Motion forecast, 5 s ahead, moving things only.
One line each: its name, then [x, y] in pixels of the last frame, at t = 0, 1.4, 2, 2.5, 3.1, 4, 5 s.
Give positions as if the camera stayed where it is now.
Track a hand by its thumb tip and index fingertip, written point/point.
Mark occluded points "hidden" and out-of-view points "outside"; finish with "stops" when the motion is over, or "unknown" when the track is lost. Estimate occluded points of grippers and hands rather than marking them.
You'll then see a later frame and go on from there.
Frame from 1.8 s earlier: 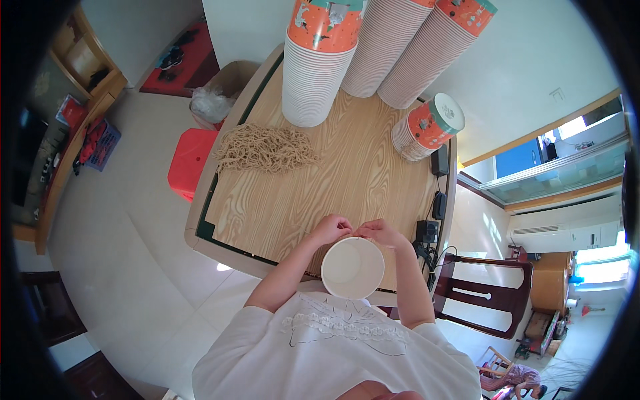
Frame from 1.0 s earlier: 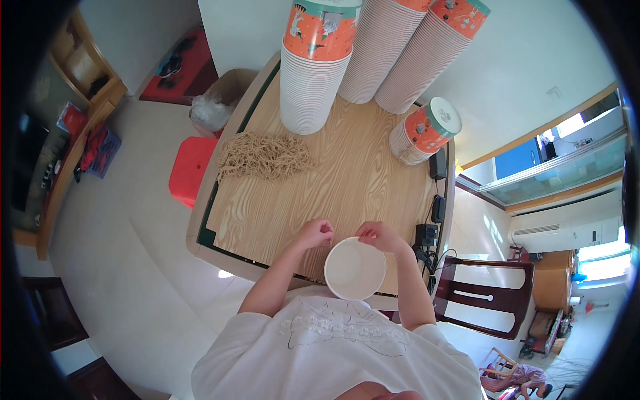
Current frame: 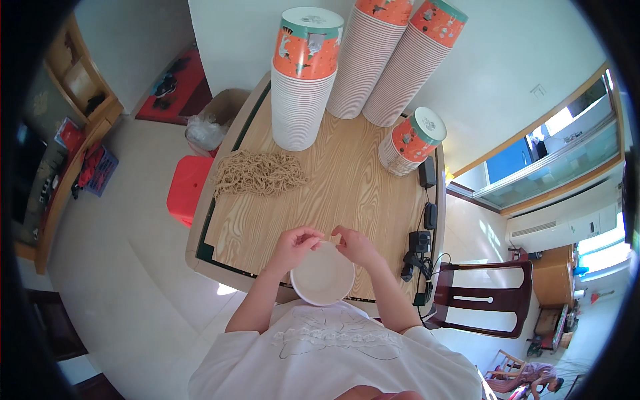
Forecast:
orange and teal paper bucket: [323, 274] [323, 274] [323, 274] [316, 264] [317, 265] [311, 264] [340, 273]
piece of tan twine: [328, 241] [328, 257] [328, 252] [331, 248] [327, 261] [330, 247] [337, 245]
left hand: [316, 240]/[321, 238] [324, 240]/[334, 234] [333, 258]/[334, 240] [332, 247]/[328, 248] stops
right hand: [338, 248]/[337, 235] [333, 250]/[338, 241] [332, 252]/[332, 247] [340, 244]/[343, 245] [347, 236]/[346, 234] [340, 242]/[336, 240] [345, 235]/[346, 233]

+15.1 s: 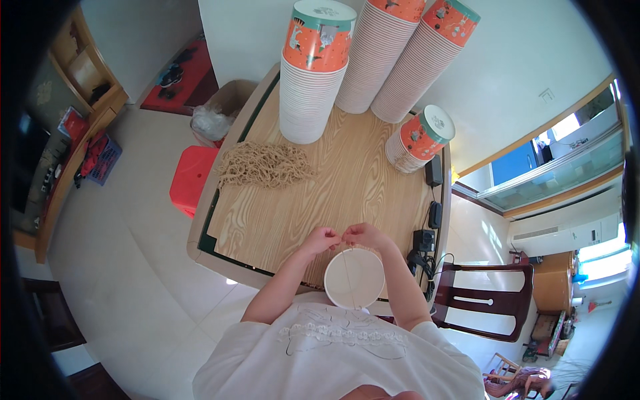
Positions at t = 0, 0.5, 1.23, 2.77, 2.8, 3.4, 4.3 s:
left hand: [341, 239]/[340, 240] [340, 238]/[338, 239] [340, 244]/[339, 244] [344, 249]/[344, 246] [344, 249]/[344, 247] [347, 244]/[346, 242] [340, 236]/[344, 228]
right hand: [345, 238]/[345, 240] [345, 239]/[344, 240] [350, 244]/[350, 246] [364, 246]/[357, 245] [364, 246]/[357, 246] [354, 242]/[355, 242] [343, 260]/[345, 252]

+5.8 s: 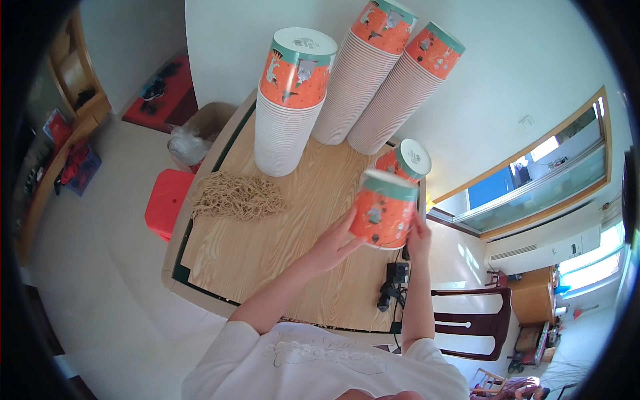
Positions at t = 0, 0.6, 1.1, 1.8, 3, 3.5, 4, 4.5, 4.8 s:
orange and teal paper bucket: [384, 210] [438, 144] [412, 162] [405, 165] [403, 150] [403, 150] [405, 166] [408, 163] [409, 162]
orange and teal paper bucket: [297, 69] [297, 69] [297, 69] [297, 69] [314, 38] [334, 157] [326, 271] stops
left hand: [366, 241]/[358, 208] [412, 168]/[417, 139] [388, 180]/[394, 156] [369, 196]/[373, 173] [285, 49]/[271, 34] [297, 186]/[312, 153] [302, 259]/[304, 250] stops
right hand: [415, 226]/[413, 212] [455, 166]/[458, 157] [429, 187]/[431, 181] [421, 197]/[426, 190] [337, 74]/[356, 50] [377, 186]/[371, 170] [420, 173]/[422, 169] [423, 167]/[424, 165] [423, 167]/[424, 165]

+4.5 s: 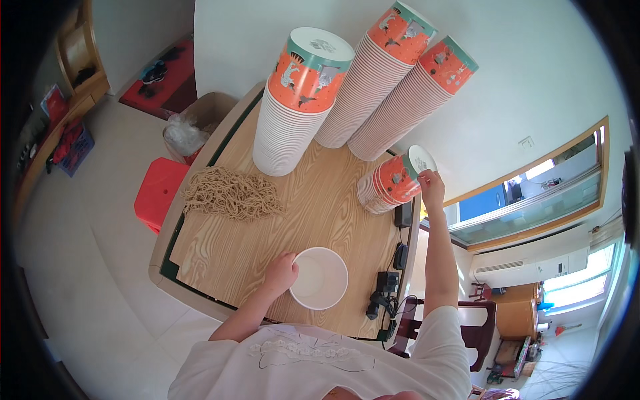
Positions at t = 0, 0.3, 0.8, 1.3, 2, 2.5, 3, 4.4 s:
piece of tan twine: hidden hidden hidden hidden hidden [265, 227] [268, 292] [311, 283]
left hand: [293, 265]/[294, 258] [294, 265]/[294, 258] [298, 265]/[295, 259] [257, 232]/[253, 226] [248, 186]/[246, 185] [272, 221]/[269, 221] [261, 294]/[259, 294] [305, 288]/[303, 290]
right hand: [420, 179]/[422, 177] [421, 179]/[421, 177] [414, 181]/[415, 179] [346, 238]/[344, 225] [331, 271]/[331, 263] [327, 270]/[328, 257] [280, 298]/[276, 290] [322, 278]/[323, 278]

